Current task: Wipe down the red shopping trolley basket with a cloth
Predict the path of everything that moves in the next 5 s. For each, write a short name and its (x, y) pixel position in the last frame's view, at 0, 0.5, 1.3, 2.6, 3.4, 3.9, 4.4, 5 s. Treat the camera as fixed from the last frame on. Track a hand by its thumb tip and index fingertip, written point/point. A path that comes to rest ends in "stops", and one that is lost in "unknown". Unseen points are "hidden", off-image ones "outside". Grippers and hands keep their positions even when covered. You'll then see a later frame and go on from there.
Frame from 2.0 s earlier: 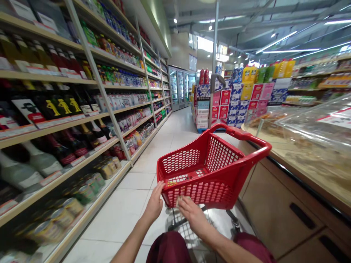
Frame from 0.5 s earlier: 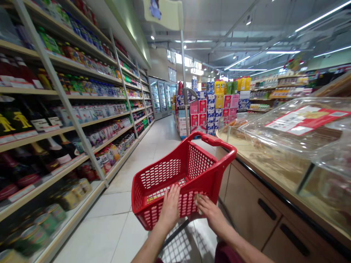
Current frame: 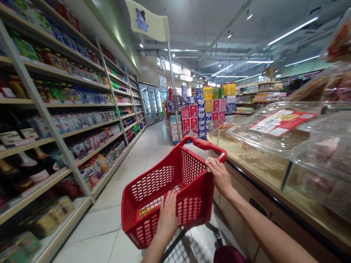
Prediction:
red shopping trolley: (170, 196) (170, 196) (170, 196) (173, 196) (173, 191) (182, 201) (189, 203) (187, 205)
crumpled beige cloth: (210, 162) (204, 168) (192, 177) (197, 173) (207, 176) (203, 188) (206, 200) (199, 226)
right hand: (212, 175)/(203, 169) (211, 175)/(203, 173) (201, 182)/(192, 179) (200, 187)/(190, 179) (213, 187)/(205, 176) (205, 201)/(198, 189) (209, 215)/(198, 205) (200, 241)/(190, 232)

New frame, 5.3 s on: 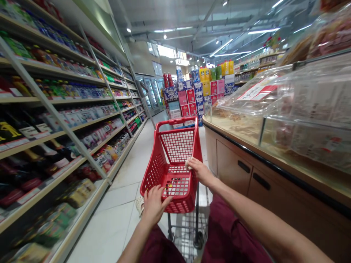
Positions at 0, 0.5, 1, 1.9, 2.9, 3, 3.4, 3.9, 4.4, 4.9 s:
red shopping trolley: (174, 168) (169, 166) (168, 164) (169, 163) (168, 157) (167, 158) (165, 161) stops
crumpled beige cloth: (189, 164) (189, 177) (188, 177) (193, 173) (179, 170) (181, 175) (182, 177) (190, 191) (189, 189) (186, 183)
left hand: (171, 196)/(168, 190) (177, 192)/(175, 194) (153, 188)/(155, 183) (159, 186)/(155, 176) (172, 186)/(176, 177) (168, 186)/(173, 179) (163, 192)/(169, 183) (164, 195)/(170, 185) (162, 196)/(168, 187) (163, 198)/(169, 187)
right hand: (194, 168)/(184, 165) (194, 184)/(184, 176) (188, 183)/(179, 176) (187, 182)/(180, 175) (185, 185)/(177, 180) (187, 188)/(179, 184) (188, 193)/(180, 188) (194, 198)/(186, 193) (196, 197)/(187, 191) (197, 193)/(190, 184)

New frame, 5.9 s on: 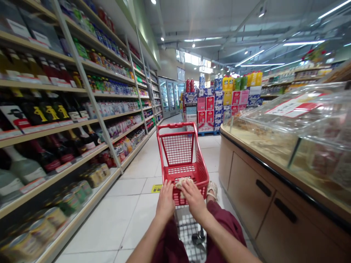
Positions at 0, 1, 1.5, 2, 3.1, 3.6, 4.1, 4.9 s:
crumpled beige cloth: (184, 183) (203, 175) (195, 180) (186, 183) (189, 185) (198, 179) (191, 181) (192, 182)
left hand: (169, 198)/(174, 184) (172, 201)/(173, 184) (175, 201)/(175, 184) (175, 201)/(175, 186) (175, 202)/(178, 186) (176, 200)/(178, 185) (189, 196)/(191, 177) (193, 188)/(199, 180)
right hand: (191, 189)/(183, 183) (205, 185)/(198, 177) (198, 188)/(191, 179) (193, 192)/(186, 185) (198, 188)/(190, 184) (204, 190)/(196, 182) (196, 193)/(195, 172) (207, 179)/(204, 168)

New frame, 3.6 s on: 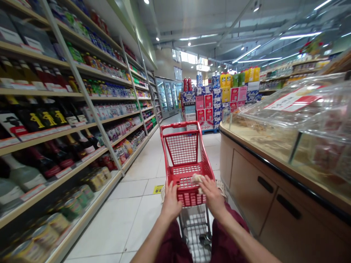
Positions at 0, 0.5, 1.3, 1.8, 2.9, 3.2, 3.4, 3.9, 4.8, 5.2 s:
crumpled beige cloth: (197, 179) (191, 181) (192, 183) (181, 183) (187, 185) (169, 186) (193, 182) (191, 182) (173, 184) (190, 191)
left hand: (176, 202)/(178, 187) (189, 197)/(190, 178) (193, 189)/(199, 180) (179, 188)/(185, 179) (184, 189)/(190, 180) (171, 188)/(176, 179) (191, 189)/(196, 182) (190, 190)/(194, 184) (174, 184)/(179, 179) (189, 191)/(193, 186)
right hand: (204, 190)/(195, 183) (196, 194)/(195, 173) (206, 179)/(203, 168) (203, 178)/(200, 166) (204, 181)/(202, 170) (204, 182)/(201, 173) (202, 184)/(199, 174) (202, 184)/(199, 174) (192, 183)/(188, 179) (210, 186)/(207, 179)

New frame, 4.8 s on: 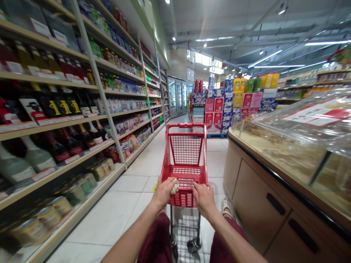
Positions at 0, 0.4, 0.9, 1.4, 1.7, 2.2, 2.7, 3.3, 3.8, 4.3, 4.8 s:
red shopping trolley: (185, 165) (189, 168) (192, 169) (190, 171) (191, 172) (195, 176) (194, 177) (194, 178) (192, 176) (194, 175) (192, 182)
crumpled beige cloth: (174, 187) (191, 197) (201, 182) (205, 181) (169, 165) (166, 166) (168, 166) (177, 168) (200, 172) (246, 182) (229, 183)
left hand: (175, 187)/(181, 183) (190, 198)/(194, 193) (202, 187)/(207, 181) (201, 186)/(207, 181) (172, 171)/(178, 165) (163, 167)/(171, 161) (166, 168)/(172, 162) (174, 167)/(181, 165) (198, 178)/(201, 167) (169, 165)/(170, 160) (175, 172)/(171, 171)
right hand: (194, 189)/(190, 184) (213, 195)/(210, 187) (222, 188)/(216, 191) (218, 188)/(212, 183) (226, 188)/(219, 193) (237, 185)/(231, 191) (237, 182)/(233, 189) (238, 182)/(236, 192) (214, 187)/(211, 177) (245, 188)/(243, 178) (233, 186)/(226, 178)

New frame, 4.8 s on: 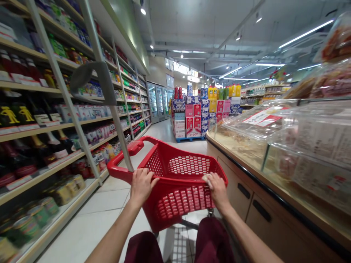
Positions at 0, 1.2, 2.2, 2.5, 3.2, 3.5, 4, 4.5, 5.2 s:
crumpled beige cloth: (207, 180) (212, 204) (188, 184) (176, 180) (145, 195) (145, 209) (186, 177) (207, 174) (220, 174)
left hand: (158, 177)/(154, 177) (157, 177)/(154, 178) (153, 178)/(155, 176) (129, 175)/(124, 164) (119, 185)/(128, 170) (116, 183)/(127, 171) (139, 187)/(150, 173) (158, 190)/(165, 175) (164, 191)/(167, 176)
right hand: (210, 182)/(205, 176) (218, 204)/(211, 193) (190, 202)/(183, 195) (181, 199)/(175, 191) (150, 204)/(142, 200) (143, 211)/(135, 212) (184, 180)/(177, 175) (206, 181)/(200, 172) (217, 180)/(211, 172)

